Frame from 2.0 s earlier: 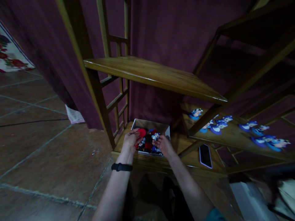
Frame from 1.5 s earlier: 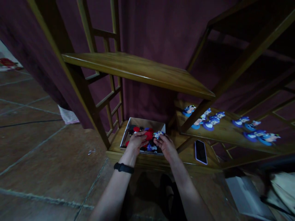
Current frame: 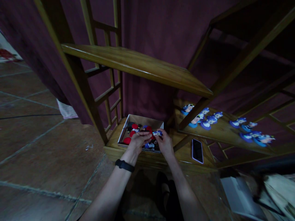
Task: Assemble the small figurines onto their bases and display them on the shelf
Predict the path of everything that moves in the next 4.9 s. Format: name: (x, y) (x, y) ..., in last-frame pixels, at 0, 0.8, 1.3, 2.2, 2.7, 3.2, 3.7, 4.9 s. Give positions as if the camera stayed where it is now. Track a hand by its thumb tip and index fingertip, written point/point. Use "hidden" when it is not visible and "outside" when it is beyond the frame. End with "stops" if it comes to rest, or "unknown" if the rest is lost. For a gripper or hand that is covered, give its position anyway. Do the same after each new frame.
right hand: (156, 136)/(157, 130) (156, 136)/(157, 132) (156, 138)/(155, 132) (157, 138)/(155, 136) (156, 137)/(154, 137) (158, 137)/(158, 136) stops

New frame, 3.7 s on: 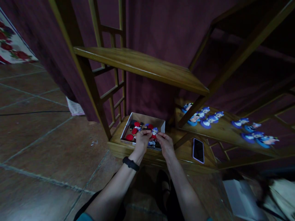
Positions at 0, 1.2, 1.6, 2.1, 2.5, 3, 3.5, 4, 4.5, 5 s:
red round base: (153, 137) (156, 137) (157, 138) (156, 138) (157, 139) (157, 137) (156, 138) (158, 139) (160, 140) (160, 140)
purple and white duck figurine: (155, 131) (157, 133) (156, 133) (154, 133) (156, 134) (156, 132) (158, 133) (160, 134) (162, 136) (162, 136)
left hand: (154, 132)/(152, 133) (156, 136)/(154, 134) (158, 138)/(155, 135) (157, 136)/(154, 135) (158, 138)/(155, 136) (158, 137)/(156, 134) (155, 140)/(157, 136) (155, 140)/(158, 135) stops

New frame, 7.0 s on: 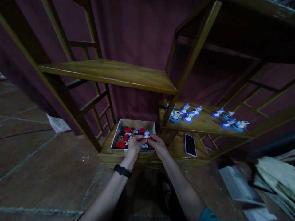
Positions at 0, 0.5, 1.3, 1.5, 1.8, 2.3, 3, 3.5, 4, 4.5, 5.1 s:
left hand: (148, 140)/(144, 137) (149, 141)/(146, 137) (146, 137)/(145, 135) (147, 138)/(145, 136) (148, 138)/(145, 136) (146, 135)/(143, 134) (146, 138)/(144, 137) (142, 138)/(141, 135) (145, 139)/(145, 137) stops

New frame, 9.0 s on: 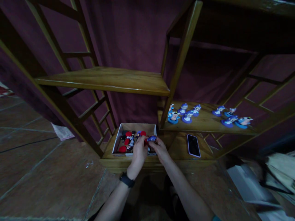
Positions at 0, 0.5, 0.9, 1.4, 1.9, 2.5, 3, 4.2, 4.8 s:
purple and white duck figurine: (152, 139) (151, 139) (149, 138) (150, 139) (150, 140) (149, 140) (147, 139) (146, 135) (147, 136)
left hand: (147, 146)/(150, 140) (150, 146)/(149, 139) (148, 141)/(147, 140) (148, 142)/(147, 140) (148, 142)/(147, 138) (146, 140)/(143, 136) (143, 138)/(141, 137) (148, 141)/(146, 137) (149, 142)/(146, 138)

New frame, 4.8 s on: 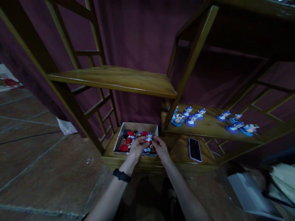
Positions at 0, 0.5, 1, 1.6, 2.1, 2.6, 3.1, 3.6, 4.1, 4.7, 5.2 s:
red round base: (149, 141) (148, 142) (148, 141) (149, 144) (148, 145) (147, 152) (144, 177) (150, 193) (154, 190) stops
purple and white duck figurine: (149, 137) (153, 139) (152, 138) (150, 139) (148, 139) (147, 147) (146, 169) (151, 183) (156, 181) stops
left hand: (151, 143)/(148, 139) (149, 147)/(151, 139) (151, 145)/(149, 139) (149, 142)/(148, 140) (146, 144)/(146, 142) (151, 154)/(149, 148) (151, 184)/(149, 171) (157, 199)/(153, 184) (160, 197)/(155, 182) (160, 194)/(153, 184) (157, 192)/(153, 181)
right hand: (152, 141)/(151, 137) (152, 142)/(152, 135) (152, 141)/(152, 136) (152, 142)/(151, 137) (152, 142)/(151, 138) (152, 153)/(151, 147) (153, 175)/(150, 166) (157, 191)/(155, 179) (162, 189)/(159, 179) (161, 184)/(157, 178) (159, 187)/(157, 178)

